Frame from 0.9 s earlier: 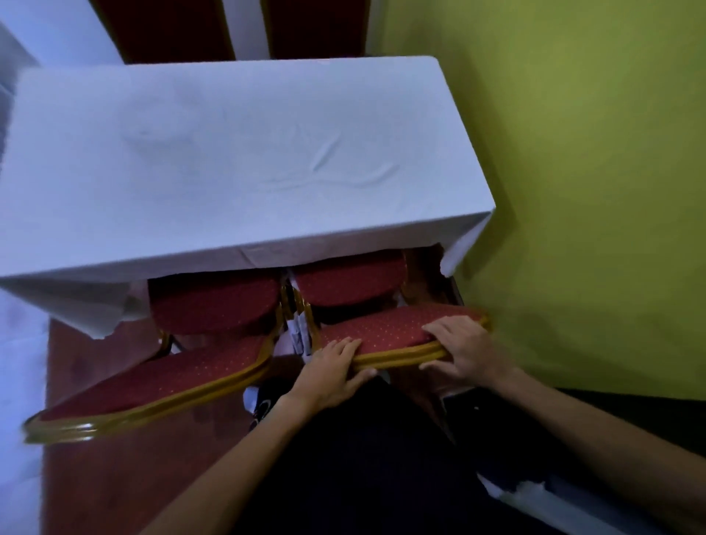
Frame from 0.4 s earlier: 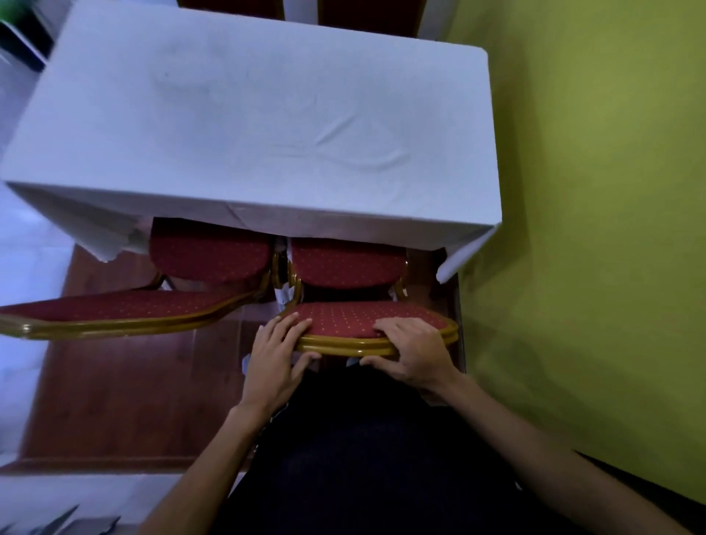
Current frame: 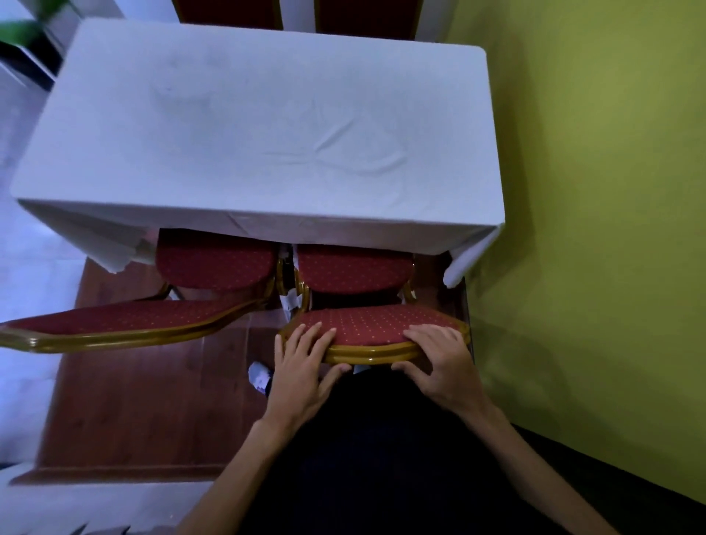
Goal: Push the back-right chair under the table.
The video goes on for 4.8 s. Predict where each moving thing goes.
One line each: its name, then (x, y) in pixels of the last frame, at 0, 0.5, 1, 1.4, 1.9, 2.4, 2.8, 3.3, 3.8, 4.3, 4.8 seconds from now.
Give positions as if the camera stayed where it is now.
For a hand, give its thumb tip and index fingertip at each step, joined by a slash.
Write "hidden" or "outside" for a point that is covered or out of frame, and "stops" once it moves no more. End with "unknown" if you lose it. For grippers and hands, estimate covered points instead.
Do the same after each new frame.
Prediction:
red padded chair with gold frame: (364, 314) (355, 302) (334, 297) (321, 302) (314, 308) (317, 308) (324, 305) (319, 302) (319, 301) (320, 305) (321, 308)
left hand: (345, 361)/(333, 331) (334, 348)/(330, 320) (269, 328)/(263, 297) (163, 355)/(167, 312) (146, 342)/(148, 324) (150, 343)/(147, 326) (158, 342)/(153, 322) (165, 345)/(157, 327) (161, 347)/(154, 332) (159, 347)/(151, 333) (154, 348)/(149, 332)
right hand: (393, 361)/(406, 332) (380, 352)/(395, 328) (323, 346)/(340, 315) (265, 362)/(297, 322) (265, 345)/(286, 324) (274, 349)/(284, 328) (287, 349)/(296, 327) (286, 348)/(295, 328) (285, 352)/(292, 329) (293, 351)/(289, 329) (281, 352)/(279, 332)

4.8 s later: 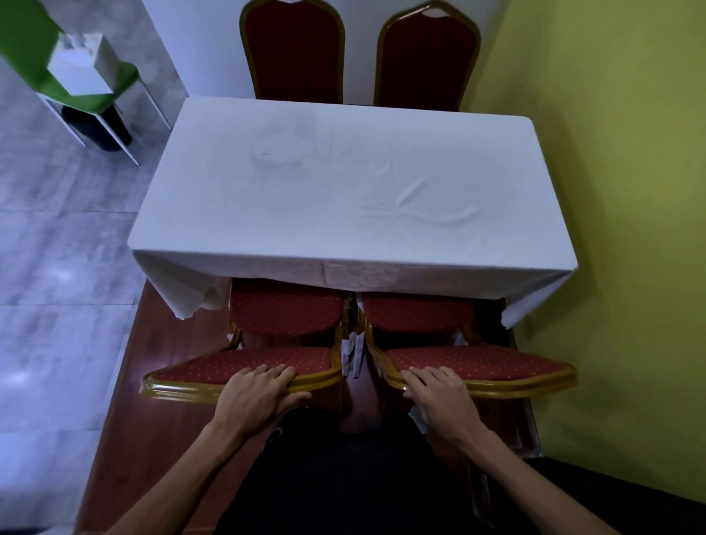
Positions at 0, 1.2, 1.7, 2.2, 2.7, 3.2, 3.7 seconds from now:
red padded chair with gold frame: (447, 351) (447, 342) (446, 343) (450, 338) (452, 334) (429, 330) (412, 340)
left hand: (308, 392)/(290, 377) (305, 392)/(276, 385) (305, 395)/(279, 384) (312, 388)/(288, 373) (324, 382)/(302, 363) (316, 394)/(319, 364) (296, 401)/(316, 368)
right hand: (410, 395)/(406, 375) (413, 386)/(414, 372) (407, 389)/(413, 374) (402, 384)/(404, 365) (400, 391)/(403, 366) (398, 386)/(399, 369) (388, 392)/(417, 368)

